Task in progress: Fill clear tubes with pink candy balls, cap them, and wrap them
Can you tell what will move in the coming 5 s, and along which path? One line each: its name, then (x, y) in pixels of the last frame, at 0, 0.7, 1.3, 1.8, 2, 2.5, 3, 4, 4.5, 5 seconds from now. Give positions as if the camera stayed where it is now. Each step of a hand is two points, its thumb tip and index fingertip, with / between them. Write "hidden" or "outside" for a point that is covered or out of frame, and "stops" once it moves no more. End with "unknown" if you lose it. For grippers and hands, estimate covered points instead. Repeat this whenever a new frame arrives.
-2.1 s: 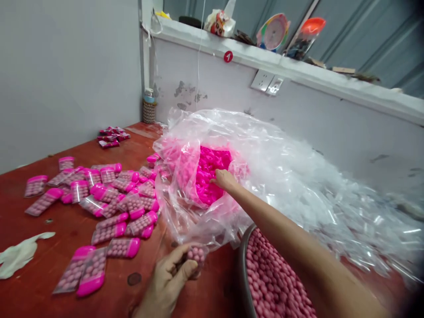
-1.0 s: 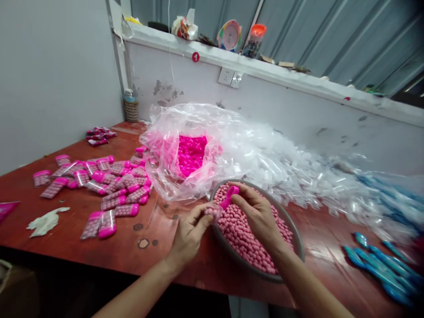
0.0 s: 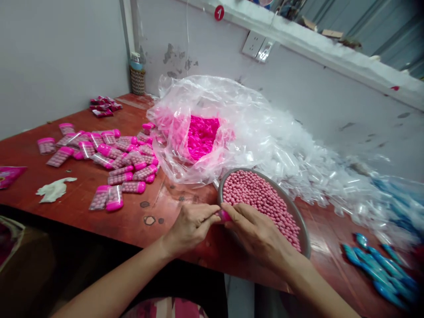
clear candy tube: (218, 215) (217, 218) (180, 177) hidden hidden hidden hidden hidden hidden hidden
pink tube cap: (225, 215) (225, 217) (184, 169) hidden hidden hidden hidden hidden hidden hidden
clear candy tube: hidden hidden hidden hidden hidden (280, 180) (269, 202) hidden hidden (266, 201)
clear candy tube: hidden hidden hidden hidden hidden (280, 183) (281, 207) (277, 209) (272, 206) (267, 203)
left hand: (220, 218)/(228, 218) (215, 216)/(223, 208) (174, 174)/(176, 166) unknown
right hand: (231, 223)/(218, 206) (232, 210)/(221, 201) (238, 186)/(226, 181) (283, 168)/(285, 168) (280, 166)/(281, 166) (289, 186)/(284, 183) (292, 213)/(289, 210) (283, 217)/(280, 204) (254, 208)/(252, 209) (263, 207)/(259, 197)

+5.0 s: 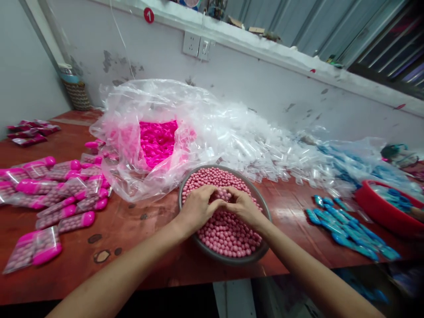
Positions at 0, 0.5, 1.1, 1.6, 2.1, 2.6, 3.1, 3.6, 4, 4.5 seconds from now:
clear candy tube: (219, 195) (215, 196) (222, 206) (214, 194) (211, 192) (219, 192) (178, 186) (132, 180) (123, 179) (131, 203)
clear candy tube: (226, 196) (221, 207) (229, 210) (243, 187) (225, 188) (226, 190) (213, 200) stops
pink tube cap: hidden hidden hidden hidden hidden hidden hidden hidden (157, 141) (151, 190)
left hand: (223, 199)/(222, 196) (216, 189)/(219, 191) (220, 204)/(220, 208) (216, 194)/(219, 188) (211, 190)/(215, 182) (222, 193)/(228, 191) (176, 185)/(182, 183) (131, 180)/(138, 175) (122, 176)/(131, 174) (126, 197)/(135, 193)
right hand: (218, 202)/(214, 193) (223, 192)/(219, 186) (229, 213)/(231, 212) (242, 192)/(237, 188) (225, 188)/(223, 185) (230, 195)/(225, 184) (205, 167)/(204, 162) (163, 148)/(165, 145) (154, 144)/(154, 138) (148, 193)/(155, 190)

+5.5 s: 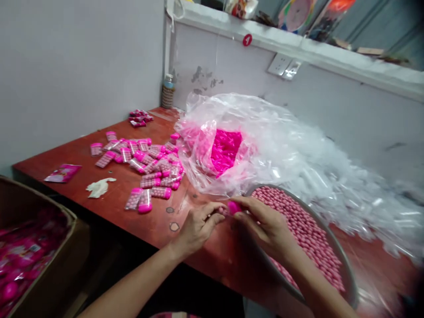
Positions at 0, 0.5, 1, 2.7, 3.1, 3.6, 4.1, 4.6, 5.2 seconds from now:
clear candy tube: (222, 210) (224, 216) (226, 215) (171, 171) (158, 197) stops
clear candy tube: (282, 223) (282, 223) (282, 223) (285, 217) (293, 226) (306, 236) (247, 202) (210, 185) (224, 177)
pink tube cap: (234, 208) (231, 215) (231, 209) (176, 169) (159, 205) stops
left hand: (225, 216)/(229, 208) (227, 218)/(234, 211) (224, 208)/(230, 200) (179, 172)/(179, 164) (285, 221)/(285, 206) (305, 234)/(310, 229) (253, 200)/(253, 197) (211, 183)/(213, 179) (225, 174)/(226, 171)
right hand: (240, 214)/(232, 201) (237, 220)/(229, 211) (243, 220)/(237, 201) (287, 221)/(285, 207) (305, 228)/(302, 219) (320, 244)/(317, 241) (266, 175)/(261, 174) (221, 151)/(220, 150) (242, 178)/(241, 182)

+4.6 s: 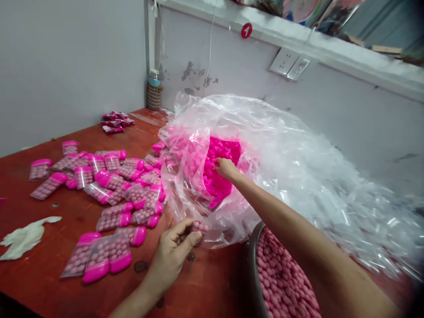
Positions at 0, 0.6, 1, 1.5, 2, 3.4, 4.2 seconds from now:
clear candy tube: (198, 230) (221, 242) outside outside outside outside outside
pink tube cap: hidden (242, 234) outside outside outside outside (241, 309)
left hand: (199, 232)/(203, 222) (221, 233)/(222, 220) outside/(288, 307) outside outside outside (222, 308)/(224, 276)
right hand: (215, 167)/(214, 166) (250, 243)/(246, 242) outside outside outside outside outside

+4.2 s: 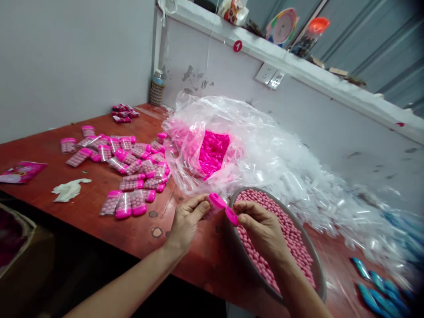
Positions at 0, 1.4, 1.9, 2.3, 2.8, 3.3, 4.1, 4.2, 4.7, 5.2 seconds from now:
clear candy tube: (213, 208) hidden hidden (166, 169) stops
pink tube cap: (221, 204) hidden hidden (175, 169) stops
clear candy tube: hidden hidden hidden hidden (319, 235) (285, 207) (286, 225) (284, 223) (260, 213) (206, 186)
clear candy tube: hidden hidden hidden hidden (305, 229) (287, 229) (276, 227) (275, 233) (267, 219) (267, 217)
right hand: (241, 217)/(240, 208) (284, 200)/(272, 197) (293, 212)/(293, 209) (305, 211)/(299, 211) (335, 236)/(316, 225) (297, 239)/(287, 239) (295, 241)/(294, 223) (298, 242)/(291, 225) (279, 222)/(276, 223) unknown

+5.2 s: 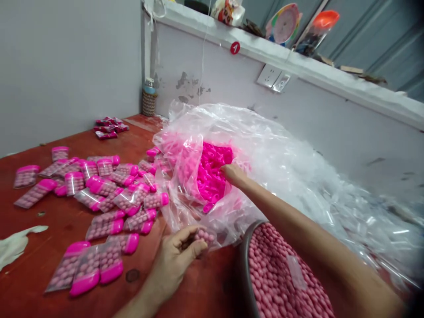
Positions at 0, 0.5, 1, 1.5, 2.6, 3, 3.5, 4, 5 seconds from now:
clear candy tube: (205, 237) (183, 221) (208, 221) (223, 272) (214, 294) (222, 293) (158, 208) (165, 229) (161, 244)
clear candy tube: (296, 272) (296, 272) (296, 272) (296, 272) (296, 272) (296, 272) (298, 270) (319, 281) (315, 305)
pink tube cap: hidden hidden (224, 213) (234, 270) (227, 283) (232, 293) (167, 204) (165, 220) (163, 256)
left hand: (206, 241)/(209, 233) (180, 221)/(183, 213) (204, 232)/(208, 221) outside/(243, 291) outside/(225, 294) outside (163, 217)/(161, 204) (184, 233)/(186, 217) outside

